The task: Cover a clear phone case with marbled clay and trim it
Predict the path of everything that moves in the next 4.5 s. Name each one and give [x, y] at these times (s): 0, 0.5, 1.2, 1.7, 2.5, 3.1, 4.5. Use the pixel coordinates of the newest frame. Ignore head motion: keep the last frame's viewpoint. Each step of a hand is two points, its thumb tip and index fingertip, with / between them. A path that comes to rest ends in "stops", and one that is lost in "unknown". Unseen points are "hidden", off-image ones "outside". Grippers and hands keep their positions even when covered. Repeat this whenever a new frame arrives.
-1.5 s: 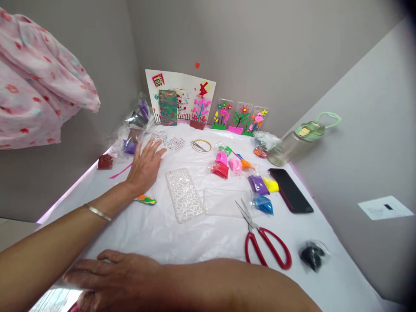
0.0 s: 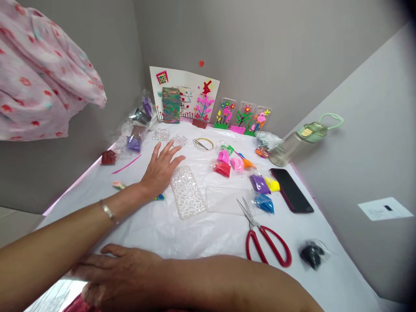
marbled multicolour clay rope: [138, 192] [128, 209] [138, 189] [130, 212] [116, 209] [125, 218] [186, 179]
clear phone case with white pattern: [188, 192] [188, 192] [188, 192] [188, 192] [188, 217] [178, 216] [178, 216]
left hand: [170, 165]/[184, 161] [160, 180]/[167, 170] [147, 156]/[151, 146] [137, 192]/[145, 172] [171, 195]/[180, 179] [117, 216]/[123, 211] [181, 179]/[181, 184]
right hand: [93, 292]/[89, 285] [92, 290]/[82, 288] [89, 289]/[86, 283] [90, 292]/[87, 291] [91, 301]/[90, 290] [77, 305]/[69, 294] [179, 179]/[188, 173]

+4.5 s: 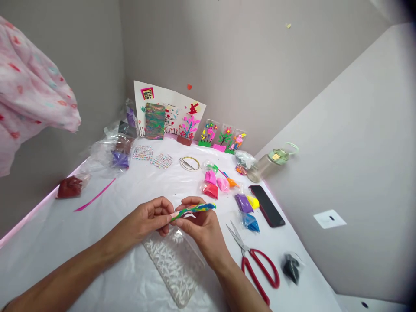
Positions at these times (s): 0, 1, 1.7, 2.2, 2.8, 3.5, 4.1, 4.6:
marbled multicolour clay rope: [182, 213] [188, 217] [138, 196] [157, 211] [147, 210] [117, 198] [79, 179] [101, 180]
marbled clay piece with orange end: hidden hidden [207, 200] [182, 226] [190, 212] [144, 165] [140, 153] hidden
plastic bag of purple, brown and black clay packets: [122, 140] [122, 140] [122, 140] [122, 140] [122, 140] [122, 140] [120, 144] [126, 166]
left hand: [177, 215]/[174, 218] [169, 219]/[172, 224] [147, 181]/[153, 191] [172, 206]/[176, 202] [159, 203]/[171, 192] [126, 169]/[138, 180] [88, 152]/[96, 158] [121, 171]/[120, 177]
right hand: [176, 218]/[183, 206] [170, 220]/[180, 217] [195, 201]/[193, 211] [169, 230]/[170, 235] [187, 207]/[187, 196] [143, 162]/[135, 167] [121, 151]/[130, 160] [128, 186]/[145, 193]

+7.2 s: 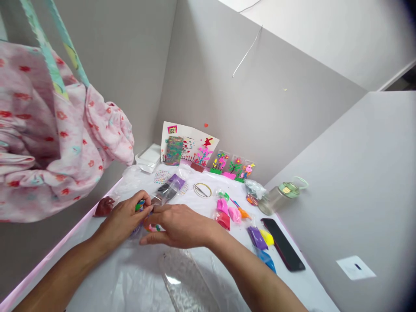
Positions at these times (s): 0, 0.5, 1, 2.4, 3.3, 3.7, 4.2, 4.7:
marbled multicolour clay rope: [140, 205] [139, 207] [139, 212] [138, 209] [198, 249] [194, 252] [199, 249] [195, 246]
marbled clay piece with orange end: [155, 228] [153, 216] stops
plastic bag of purple, brown and black clay packets: [159, 198] [159, 196] [157, 199] [128, 182] [143, 191] stops
left hand: [153, 206]/[148, 209] [154, 207]/[147, 214] [152, 213]/[145, 219] [145, 209]/[154, 200] [194, 243]/[193, 247] [196, 252]/[192, 246] [197, 249]/[192, 248] [196, 250]/[195, 247]
right hand: [141, 240]/[150, 234] [158, 222]/[157, 220] [167, 193]/[172, 193] [136, 183]/[142, 194] [201, 250]/[197, 247] [202, 249]/[199, 255] [199, 254]/[199, 252] [196, 258]/[196, 246]

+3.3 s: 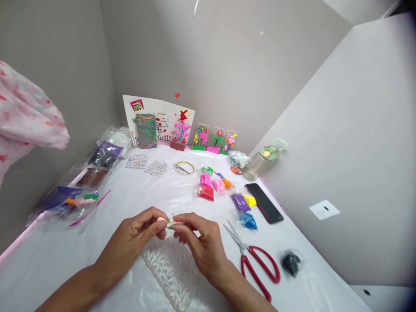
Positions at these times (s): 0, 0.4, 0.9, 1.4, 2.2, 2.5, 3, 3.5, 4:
left hand: [166, 221]/[168, 224] [168, 229]/[167, 224] [169, 226]/[167, 226] [168, 227]/[170, 225] [169, 228]/[169, 228] [172, 231]/[168, 220] [170, 231]/[168, 214] [171, 230]/[171, 218] [170, 233]/[175, 219]
right hand: [173, 226]/[169, 224] [173, 225]/[172, 231] [171, 230]/[172, 228] [169, 234]/[169, 223] [178, 220]/[183, 215] [178, 218]/[182, 211] [178, 221]/[179, 222] [174, 226]/[174, 228] [174, 224]/[173, 225]

